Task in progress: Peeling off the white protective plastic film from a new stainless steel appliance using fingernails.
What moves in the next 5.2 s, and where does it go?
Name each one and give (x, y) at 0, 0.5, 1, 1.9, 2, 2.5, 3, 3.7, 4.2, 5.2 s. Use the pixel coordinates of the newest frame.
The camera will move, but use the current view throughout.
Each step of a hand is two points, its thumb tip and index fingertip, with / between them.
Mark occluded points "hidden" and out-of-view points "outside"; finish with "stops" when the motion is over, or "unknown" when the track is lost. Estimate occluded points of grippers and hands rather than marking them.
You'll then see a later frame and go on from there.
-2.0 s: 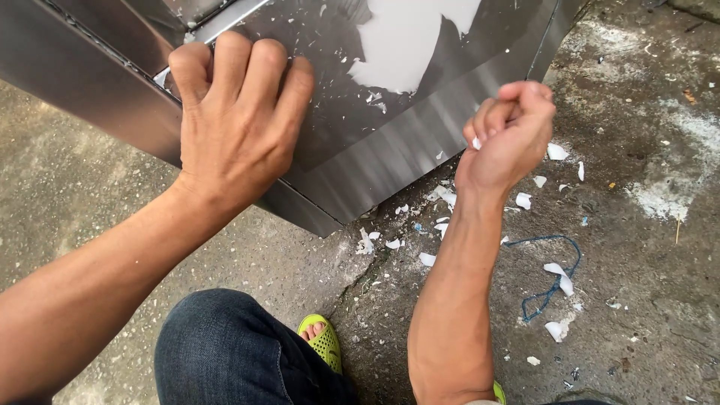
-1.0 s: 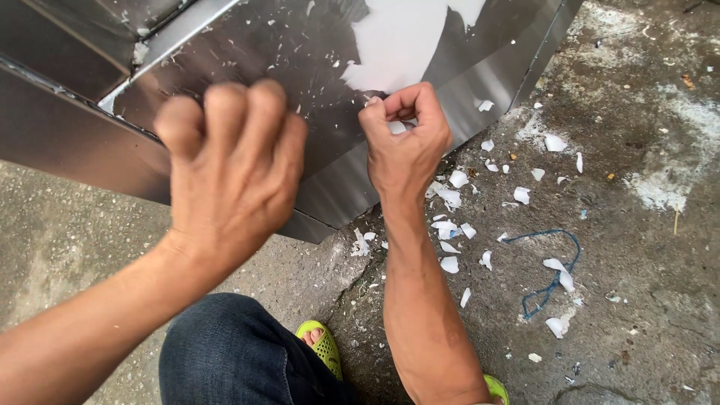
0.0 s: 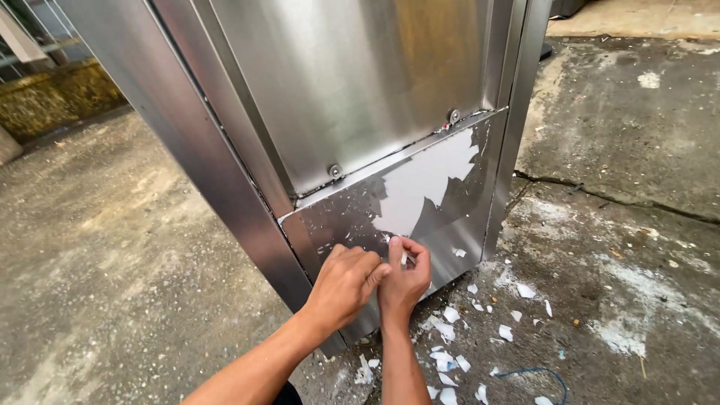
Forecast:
torn white plastic film piece: hidden (391, 239) (375, 236) (399, 246) (402, 247) (408, 256) (410, 253) (411, 238) (418, 235) (416, 255)
left hand: (393, 270)/(375, 277) (389, 267)/(389, 228) outside/(348, 391) outside/(398, 379) outside/(399, 380) (389, 344)/(389, 317) (349, 264)/(337, 266) (358, 292)/(342, 288) (340, 310)/(323, 305) (363, 280)/(347, 286)
right hand: (393, 240)/(399, 242) (373, 255)/(377, 249) (412, 244)/(414, 244) (394, 255)/(409, 249) (393, 255)/(410, 251) (466, 266)/(448, 278) (402, 256)/(411, 250) (406, 249)/(412, 245) (412, 246)/(415, 245) (410, 258)/(413, 256)

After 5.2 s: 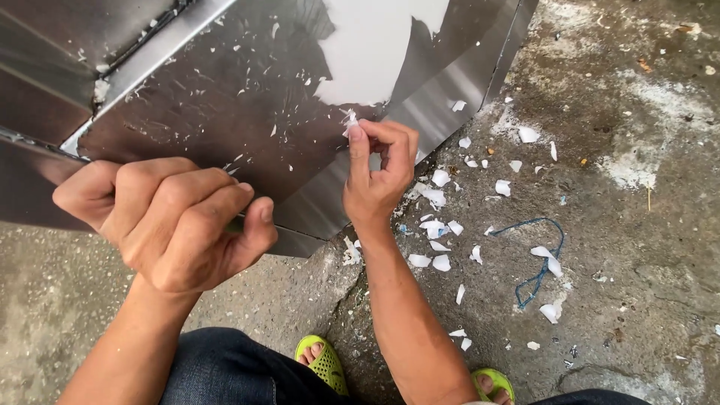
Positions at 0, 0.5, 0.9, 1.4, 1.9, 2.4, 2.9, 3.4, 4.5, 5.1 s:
torn white plastic film piece: (351, 125) (380, 128) (381, 131) (381, 135) (379, 118) (377, 123) (375, 128) (373, 133) (381, 137) (376, 132)
right hand: (355, 129)/(361, 125) (388, 133)/(386, 130) (445, 123)/(423, 152) (359, 123)/(360, 125) (359, 108)/(365, 113) (377, 105)/(387, 110) (378, 127)/(401, 121) (347, 124)/(351, 125) (357, 117)/(372, 127) (356, 115)/(371, 126)

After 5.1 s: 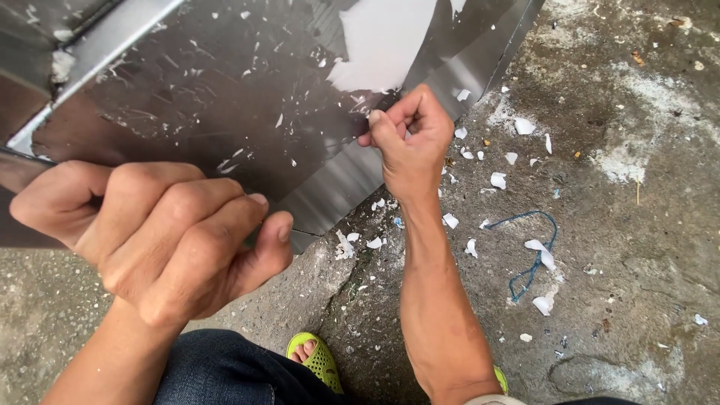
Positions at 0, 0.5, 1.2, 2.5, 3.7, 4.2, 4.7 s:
left hand: (281, 193)/(258, 214) (284, 199)/(257, 207) (276, 192)/(261, 204) (336, 286)/(333, 230) (248, 232)/(234, 237) (247, 230)/(234, 232) (251, 201)/(241, 202)
right hand: (373, 112)/(391, 126) (373, 112)/(388, 128) (413, 120)/(433, 119) (392, 154)/(461, 62) (316, 68)/(327, 71) (309, 74)/(319, 78) (425, 32)/(457, 13)

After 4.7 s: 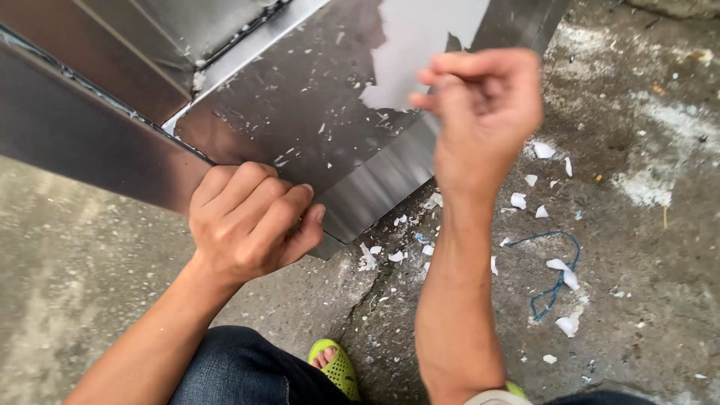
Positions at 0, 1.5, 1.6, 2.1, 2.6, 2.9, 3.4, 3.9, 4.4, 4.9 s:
left hand: (313, 191)/(307, 191) (207, 200)/(152, 168) (204, 191)/(148, 162) (260, 176)/(216, 172) (282, 249)/(241, 216) (283, 211)/(253, 194) (271, 269)/(226, 228) (281, 241)/(237, 208) (278, 201)/(232, 188) (274, 205)/(227, 192)
right hand: (448, 72)/(471, 60) outside (449, 40)/(455, 51) (372, 103)/(377, 109) (388, 98)/(394, 103) (392, 92)/(397, 98) (389, 90)/(398, 99) (397, 82)/(404, 92) (388, 92)/(397, 103) (386, 102)/(398, 112)

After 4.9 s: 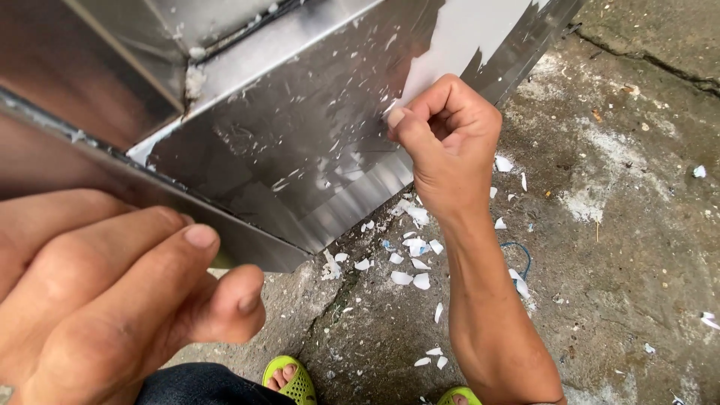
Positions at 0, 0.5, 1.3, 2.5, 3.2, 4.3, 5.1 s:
curled white plastic film strip: hidden hidden hidden (398, 93) (407, 111) (404, 107) (408, 117)
right hand: (394, 115)/(409, 130) (394, 110)/(411, 120) (400, 104)/(415, 116) (398, 99)/(414, 111) (397, 126)/(408, 115) (410, 113)/(408, 126) (426, 128)/(424, 133)

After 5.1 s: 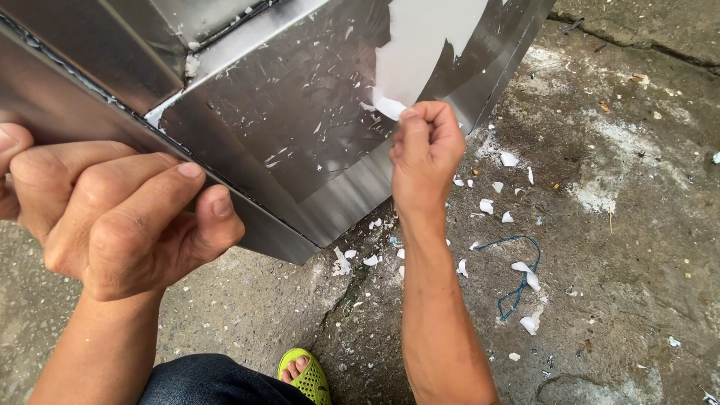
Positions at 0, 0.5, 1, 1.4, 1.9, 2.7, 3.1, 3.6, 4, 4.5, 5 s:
curled white plastic film strip: (389, 107) (464, 127) (400, 115) (399, 110) (403, 111) (408, 112) (409, 111) hidden hidden hidden hidden
left hand: (219, 173)/(193, 180) (212, 166)/(186, 173) (212, 164)/(183, 174) (239, 200)/(185, 189) (233, 206)/(185, 192) (236, 205)/(193, 193) (226, 207)/(180, 196) (219, 172)/(188, 177) (220, 178)/(191, 182) (231, 205)/(177, 192) (238, 189)/(189, 179)
right hand: (406, 116)/(405, 120) (478, 134)/(483, 116) (361, 108)/(364, 115) (361, 104)/(370, 115) (362, 104)/(377, 115) (369, 107)/(381, 116) (373, 108)/(386, 115) (363, 117)/(371, 110) (368, 112)/(374, 117) stops

